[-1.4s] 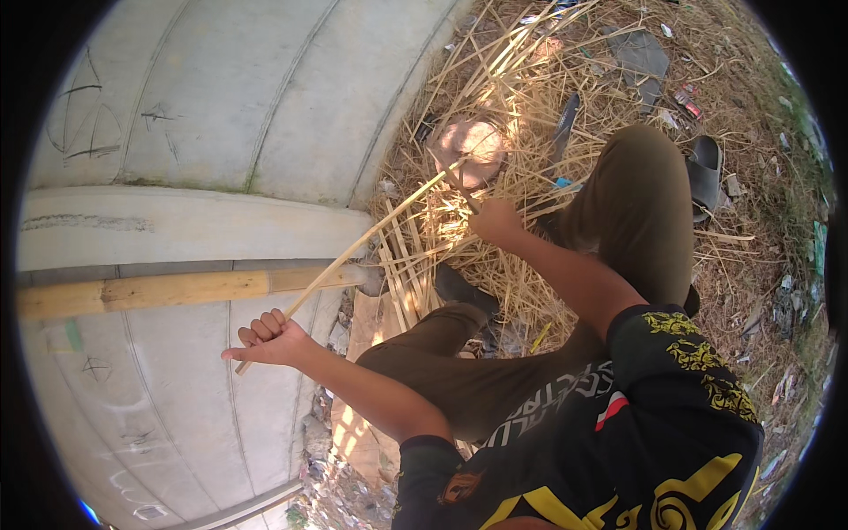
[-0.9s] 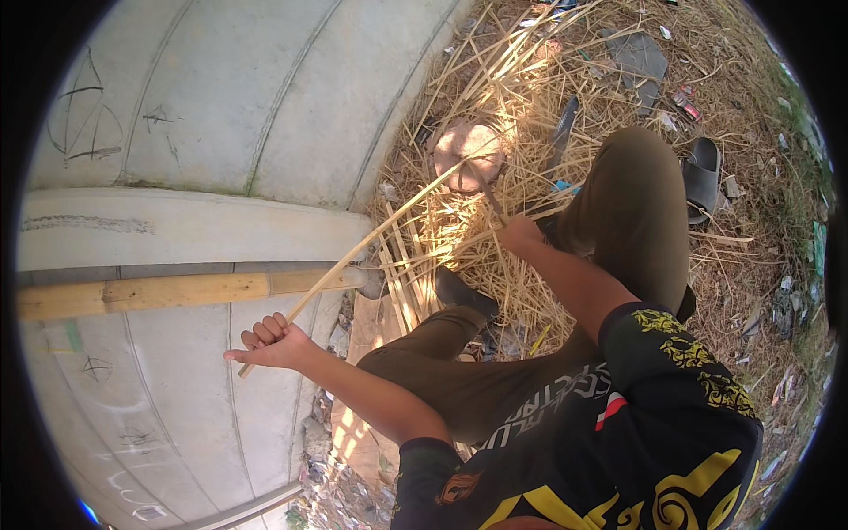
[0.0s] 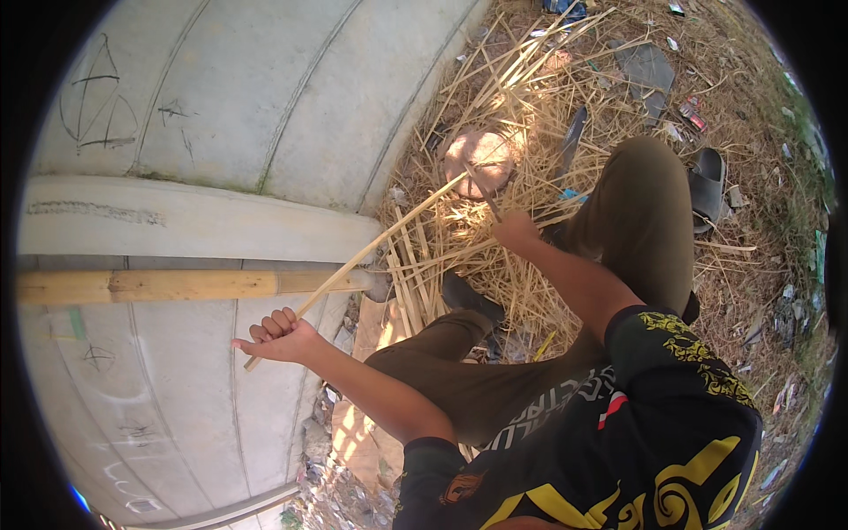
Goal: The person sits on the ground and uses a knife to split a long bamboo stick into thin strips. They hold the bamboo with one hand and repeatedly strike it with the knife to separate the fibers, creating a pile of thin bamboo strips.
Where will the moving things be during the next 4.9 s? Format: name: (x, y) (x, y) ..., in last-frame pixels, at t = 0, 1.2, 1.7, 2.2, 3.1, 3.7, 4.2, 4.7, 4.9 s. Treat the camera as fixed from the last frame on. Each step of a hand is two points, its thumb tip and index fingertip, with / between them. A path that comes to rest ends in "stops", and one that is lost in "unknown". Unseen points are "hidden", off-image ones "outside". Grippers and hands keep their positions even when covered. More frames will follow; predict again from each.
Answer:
long split bamboo stick: (360, 256) (350, 284) (359, 285) (337, 344) (370, 307) (366, 336) (344, 323) (344, 324) (352, 314)
machete with wooden handle: (486, 196) (413, 151) (491, 199) (473, 187) (468, 208) (459, 180) (433, 190) (440, 175) (460, 238)
left hand: (230, 342)/(269, 344) (259, 298)/(296, 318) (273, 294)/(322, 297) (240, 389)/(295, 395) (298, 319)/(343, 354) (285, 344)/(339, 374) (254, 347)/(301, 368) (265, 335)/(304, 372) (262, 326)/(297, 368)
right hand: (493, 227)/(501, 227) (441, 209)/(463, 218) (490, 237)/(510, 238) (489, 235)/(502, 243) (483, 247)/(495, 250) (481, 240)/(488, 243) (468, 258)/(485, 260) (470, 247)/(478, 252) (485, 260)/(497, 263)

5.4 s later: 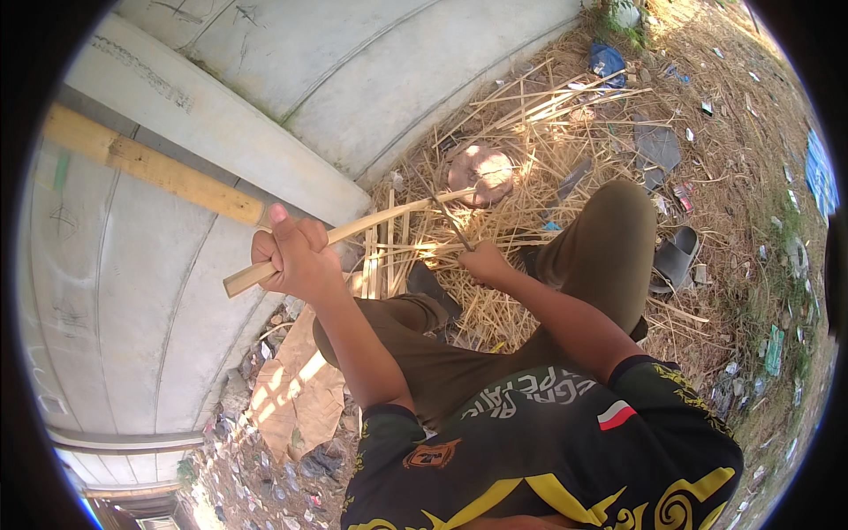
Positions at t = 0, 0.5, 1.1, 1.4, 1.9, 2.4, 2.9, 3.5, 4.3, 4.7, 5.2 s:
long split bamboo stick: (360, 225) (357, 224) (371, 217) (384, 217) (397, 213) (378, 210) (385, 206) (404, 204) (380, 206) (375, 204) (357, 217)
machete with wooden handle: (447, 216) (453, 228) (458, 216) (448, 220) (404, 202) (412, 193) (455, 216) (467, 218) (446, 220) (444, 213) (384, 227)
left hand: (278, 206)/(279, 265) (270, 211)/(273, 263) (269, 214)/(270, 261) (287, 218)/(288, 269) (326, 211)/(316, 264) (294, 202)/(289, 251) (310, 196)/(301, 246) (335, 198)/(322, 247) (295, 201)/(291, 247) (274, 207)/(277, 249) (255, 226)/(270, 257)
right hand: (461, 252)/(471, 257) (460, 259)/(470, 265) (465, 251)/(475, 259) (456, 250)/(467, 255) (447, 253)/(452, 247) (446, 248)/(452, 244) (460, 249)/(469, 258) (471, 247)/(478, 252) (456, 252)/(463, 251) (452, 241)/(457, 239) (441, 243)/(444, 238)

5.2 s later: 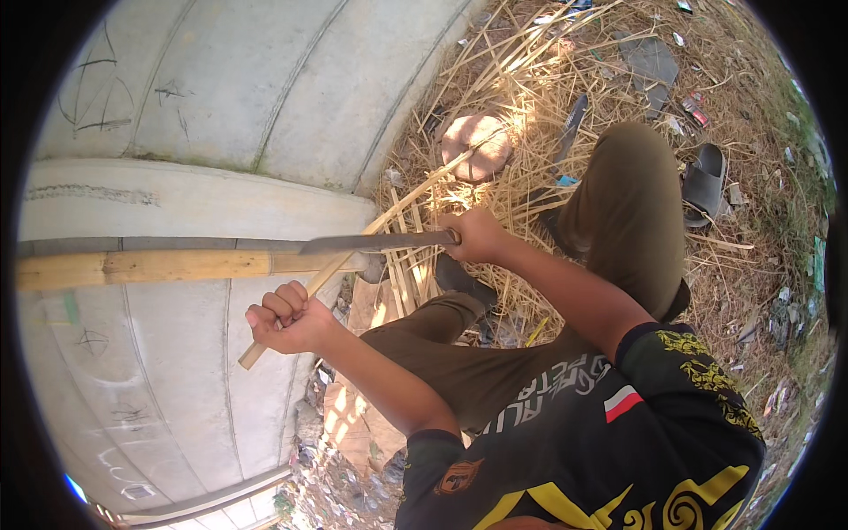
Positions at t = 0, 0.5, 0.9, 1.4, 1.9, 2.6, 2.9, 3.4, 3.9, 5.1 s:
long split bamboo stick: (346, 256) (352, 245) (355, 243) (357, 242) (354, 246) (359, 238) (368, 229) (356, 243) (364, 235) (346, 252)
machete with wooden handle: (387, 241) (378, 195) (463, 195) (425, 199) (358, 230) (364, 252) (474, 180) (477, 184) (360, 249) (371, 233)
right hand: (452, 239)/(454, 232) (437, 229)/(444, 215) (474, 221)/(485, 222) (466, 227)/(471, 215) (431, 233)/(436, 220) (441, 231)/(444, 220) (489, 210)/(496, 207) (486, 216)/(494, 214) (438, 235)/(443, 227) (448, 230)/(453, 224)

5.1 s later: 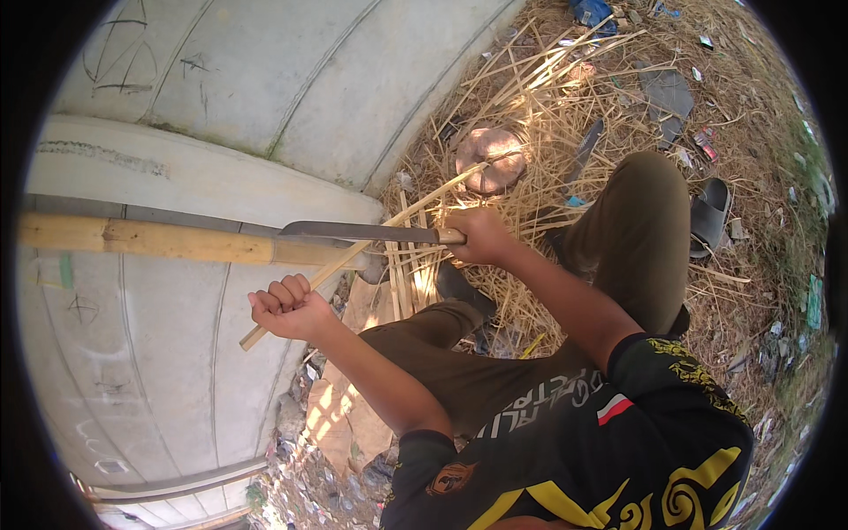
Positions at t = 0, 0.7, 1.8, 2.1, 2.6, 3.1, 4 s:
long split bamboo stick: (358, 248) (370, 238) (367, 247) (365, 249) (354, 259) (350, 263) (359, 259)
machete with wooden handle: (380, 233) (490, 201) (503, 204) (478, 206) (516, 205) (519, 203) (471, 209)
left hand: (251, 294)/(278, 315) (250, 298)/(276, 319) (228, 315)/(258, 336) (230, 318)/(260, 338) (232, 318)/(264, 340) (242, 319)/(276, 338) (277, 298)/(301, 324)
right hand: (457, 238)/(462, 232) (499, 228)/(505, 227) (501, 221)/(510, 224) (480, 219)/(488, 219) (520, 239)/(525, 247) (516, 228)/(521, 236) (491, 249)/(505, 254)

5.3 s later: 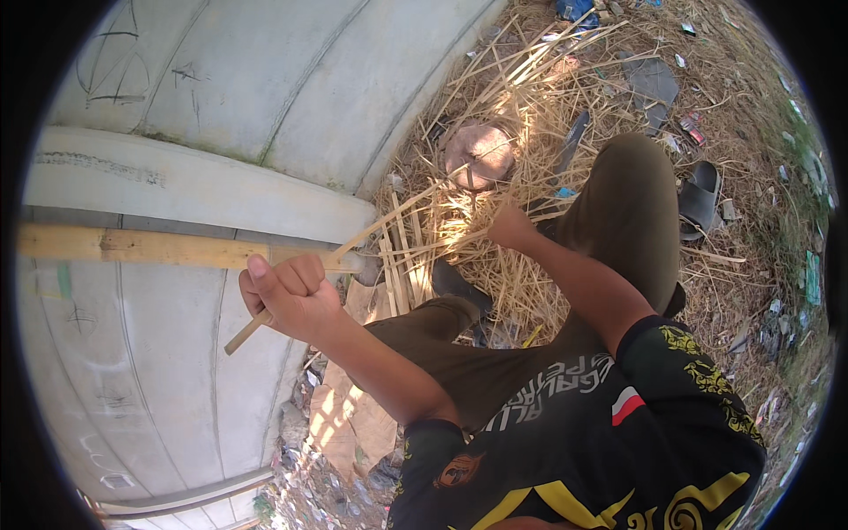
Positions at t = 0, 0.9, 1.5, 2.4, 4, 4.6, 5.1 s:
machete with wooden handle: (477, 201) (418, 133) (500, 63) (437, 117) (465, 210) (466, 213) (468, 205)
left hand: (254, 256)/(277, 294) (236, 309)/(261, 330) (256, 288)/(285, 326) (260, 269)/(288, 314) (240, 267)/(268, 311) (245, 262)/(268, 308) (248, 266)/(267, 311)
right hand: (487, 226)/(497, 227) (446, 192)/(456, 192) (491, 121)/(498, 136) (464, 194)/(476, 207) (469, 228)/(473, 229) (478, 241)/(487, 241) (486, 239)/(493, 236)

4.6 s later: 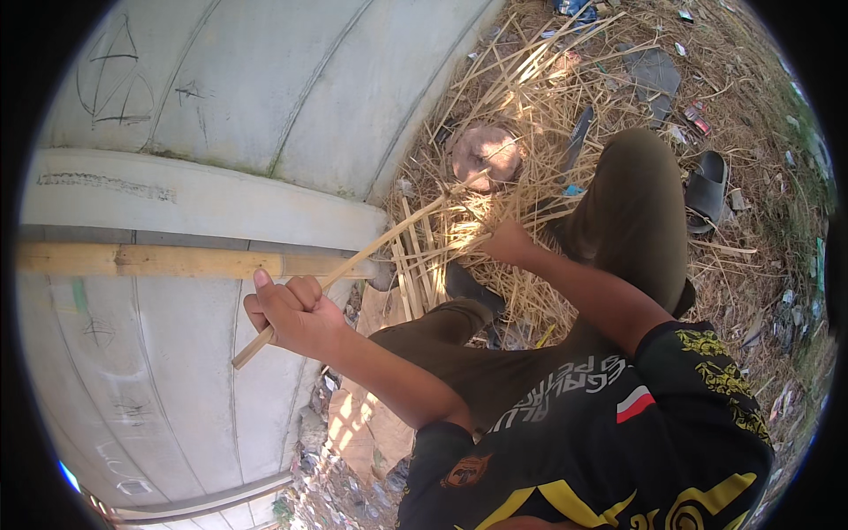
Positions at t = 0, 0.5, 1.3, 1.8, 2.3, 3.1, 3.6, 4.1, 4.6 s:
long split bamboo stick: (368, 250) (370, 250) (368, 248) (368, 253) (340, 283) (339, 308) (345, 318) (353, 302) (341, 303)
machete with wooden handle: (474, 216) (476, 207) (420, 201) (488, 205) (420, 224) (440, 195) (455, 202) (484, 185) (482, 149)
left hand: (255, 275)/(279, 317) (259, 278)/(279, 320) (254, 288)/(272, 320) (227, 353)/(267, 342) (215, 410)/(255, 405) (235, 480)/(266, 472) (251, 496)/(279, 488) (258, 498)/(286, 492) (225, 420)/(269, 416)
right hand: (487, 243)/(496, 243) (495, 241)/(502, 237) (471, 231)/(478, 226) (494, 230)/(501, 239) (477, 243)/(480, 235) (486, 225)/(493, 219) (474, 236)/(482, 231) (507, 197)/(515, 198) (486, 191)/(495, 200)

